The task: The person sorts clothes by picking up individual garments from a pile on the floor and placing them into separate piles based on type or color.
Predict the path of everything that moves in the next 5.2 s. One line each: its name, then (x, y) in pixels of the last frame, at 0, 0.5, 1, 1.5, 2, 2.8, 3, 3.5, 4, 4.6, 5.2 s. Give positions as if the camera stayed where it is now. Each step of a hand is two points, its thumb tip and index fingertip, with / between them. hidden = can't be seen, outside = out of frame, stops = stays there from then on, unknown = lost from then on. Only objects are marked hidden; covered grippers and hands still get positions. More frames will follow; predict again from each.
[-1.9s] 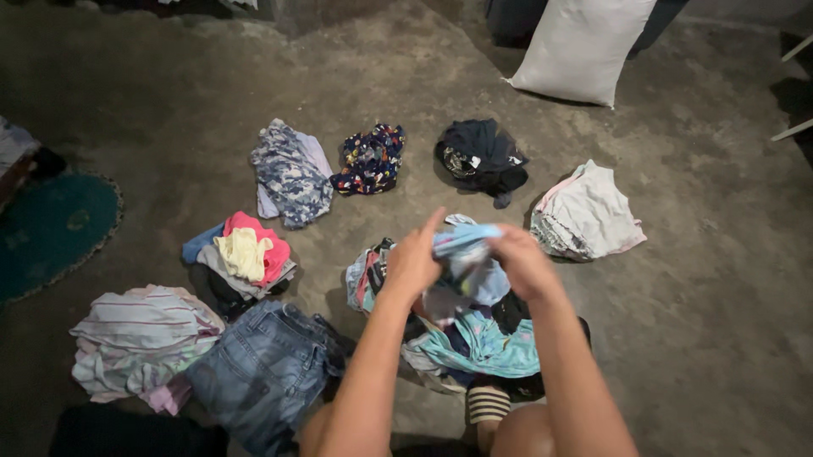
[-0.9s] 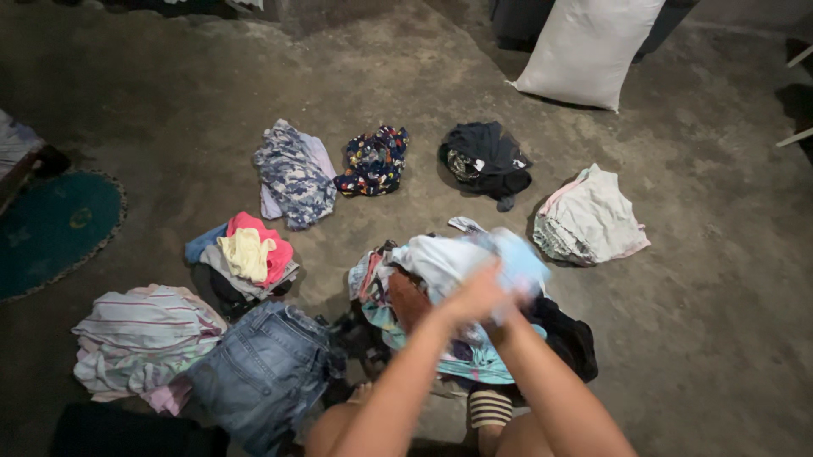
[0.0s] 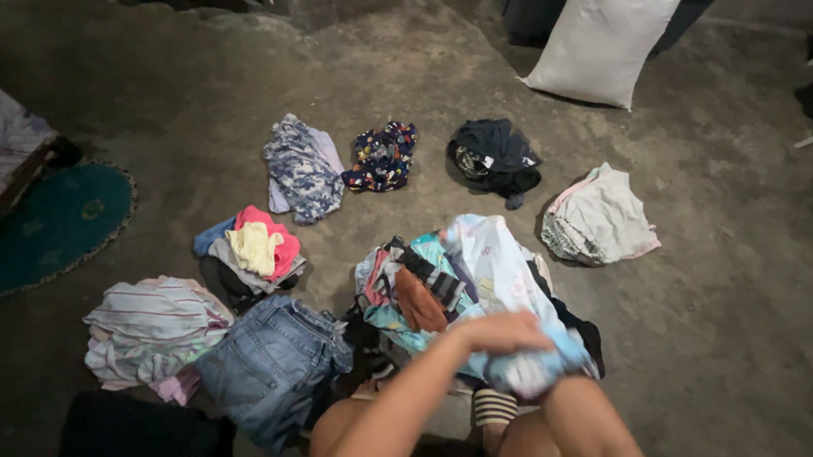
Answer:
light blue cartoon-print pants: (511, 305) (478, 275) (484, 277) (436, 244) (446, 249) (144, 307) (163, 318) stops
teal patterned pants: (419, 324) (419, 324) (419, 324) (419, 324) (419, 324) (419, 324) (419, 324) (419, 324) (502, 344) (551, 264) (521, 264)
left hand: (547, 347)/(531, 345) (419, 242)/(413, 241) (369, 219)/(382, 227) (417, 239)/(424, 206) (425, 270)/(420, 229) (172, 320)/(173, 297) (245, 317)/(254, 300) (480, 265)/(489, 254) (487, 344)/(473, 338) (497, 240)/(505, 239) (501, 292)/(479, 229)
right hand: (457, 261)/(456, 254) (538, 258)/(524, 254) (591, 270)/(604, 262) (453, 278)/(466, 256) (444, 246)/(439, 230) (437, 276)/(430, 261) (443, 273)/(437, 260) (505, 261)/(501, 250) (544, 276)/(549, 268) (522, 321)/(508, 289) (520, 234)/(514, 233)

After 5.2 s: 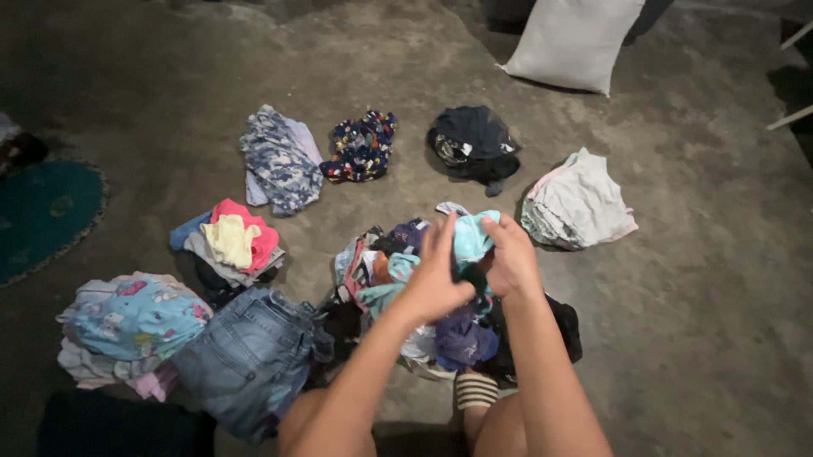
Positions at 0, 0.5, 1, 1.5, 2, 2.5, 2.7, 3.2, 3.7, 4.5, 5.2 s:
teal patterned pants: (460, 248) (446, 268) (435, 248) (455, 284) (462, 261) (476, 267) (439, 255) (461, 264) (432, 252) (439, 260) (471, 266)
left hand: (465, 277)/(441, 216) (436, 255)/(438, 234) (375, 255)/(391, 219) (514, 355)/(540, 310) (502, 304)/(504, 278) (475, 287)/(479, 269) (401, 231)/(392, 212) (385, 243)/(380, 229) (423, 245)/(394, 202) (401, 224)/(407, 210) (502, 320)/(507, 284)
right hand: (482, 219)/(476, 218) (452, 243)/(455, 212) (497, 247)/(491, 227) (426, 289)/(420, 260) (435, 260)/(435, 239) (439, 257)/(437, 244) (453, 264)/(447, 253) (547, 231)/(555, 212) (442, 227)/(434, 223) (490, 227)/(497, 222) (448, 236)/(441, 235)

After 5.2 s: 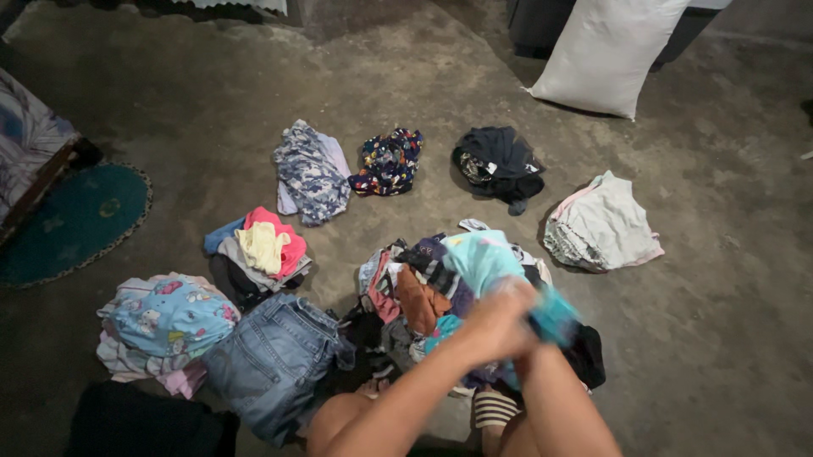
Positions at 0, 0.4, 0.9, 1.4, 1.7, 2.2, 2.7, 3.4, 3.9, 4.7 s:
teal patterned pants: (498, 282) (522, 311) (464, 283) (480, 276) (459, 261) (400, 251) (368, 281) (65, 286) (161, 291) (187, 266)
left hand: (529, 338)/(535, 302) (552, 399)/(548, 393) (426, 231)/(421, 230) (386, 222)/(384, 222) (463, 225)/(444, 190) (353, 202)/(350, 176) (379, 273)/(375, 240) (130, 289)/(132, 266) (141, 273)/(114, 277) (193, 274)/(181, 261)
right hand: (473, 251)/(466, 250) (475, 249)/(467, 249) (460, 256)/(449, 252) (603, 274)/(615, 261) (466, 299)/(485, 233) (478, 259)/(470, 242) (403, 280)/(393, 254) (447, 288)/(442, 277) (446, 290)/(440, 278) (440, 296)/(434, 283)

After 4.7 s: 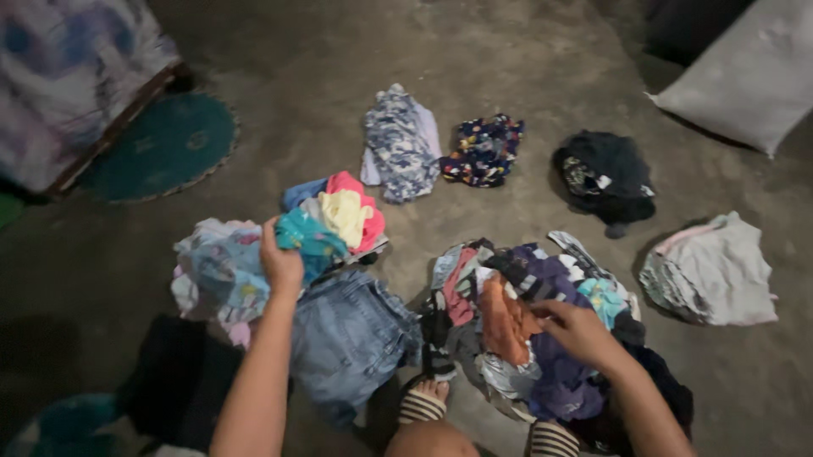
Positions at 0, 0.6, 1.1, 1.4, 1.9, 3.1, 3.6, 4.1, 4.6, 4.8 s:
teal patterned pants: (309, 244) (444, 219) (312, 236) (295, 271) (310, 241) (286, 243) (281, 236) (244, 254) (252, 260) (252, 260)
rust-orange cloth: (506, 320) (506, 320) (506, 320) (506, 320) (507, 332) (548, 303) (564, 305) (559, 309) (544, 302) (544, 314)
left hand: (290, 235)/(281, 220) (409, 198)/(398, 199) (274, 210)/(269, 208) (264, 229)/(242, 220) (502, 307)/(490, 296) (320, 254)/(308, 246) (283, 241)/(270, 236) (258, 280)/(242, 263) (383, 263)/(374, 246) (510, 311)/(513, 285)
right hand: (542, 324)/(535, 307) (546, 331)/(541, 311) (566, 330)/(563, 311) (563, 327)/(560, 309) (560, 337)/(559, 314) (572, 315)/(568, 283) (590, 313)/(582, 266) (590, 307)/(583, 275) (573, 311)/(567, 283) (594, 305)/(581, 280)

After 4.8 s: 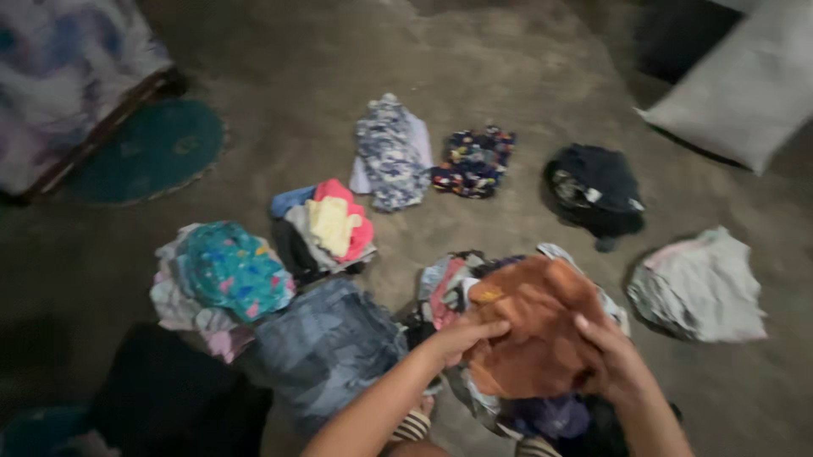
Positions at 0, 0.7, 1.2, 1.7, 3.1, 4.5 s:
rust-orange cloth: (533, 328) (430, 237) (323, 210) (335, 222) stops
dark purple garment: (546, 413) (546, 413) (546, 413) (546, 413) (661, 366) (588, 378)
left hand: (500, 323)/(503, 297) (415, 208)/(421, 203) (313, 226)/(317, 220) (530, 328)/(523, 309) (589, 285)/(601, 261) (546, 313)/(568, 305)
right hand: (583, 319)/(570, 293) (580, 335)/(579, 317) (592, 343)/(589, 327) (594, 337)/(593, 321) (729, 344)/(722, 321) (629, 345)/(624, 318)

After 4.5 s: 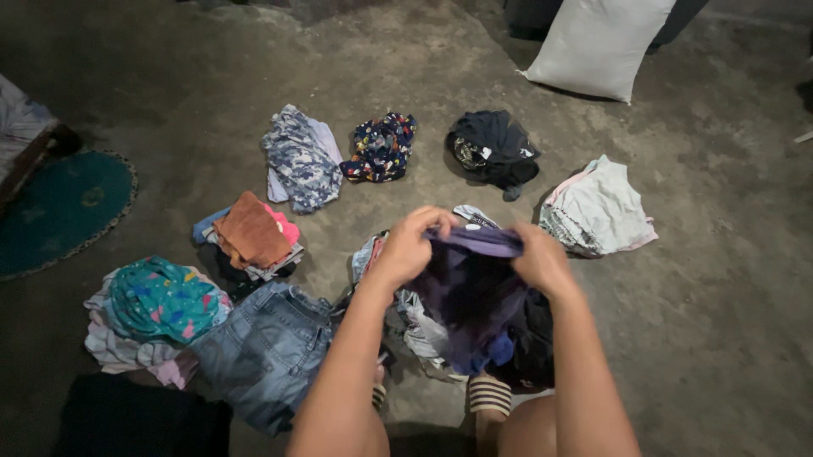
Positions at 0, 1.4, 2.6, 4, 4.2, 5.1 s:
dark purple garment: (469, 286) (475, 277) (489, 284) (462, 285) (449, 283) (465, 288)
left hand: (429, 246)/(444, 233) (506, 267)/(514, 246) (570, 341)/(607, 312) (432, 243)/(429, 238) (448, 240)/(449, 231) (428, 231)/(434, 215)
right hand: (513, 256)/(505, 235) (478, 250)/(468, 242) (455, 249)/(443, 245) (519, 268)/(519, 265) (485, 273)/(484, 250) (491, 252)/(493, 251)

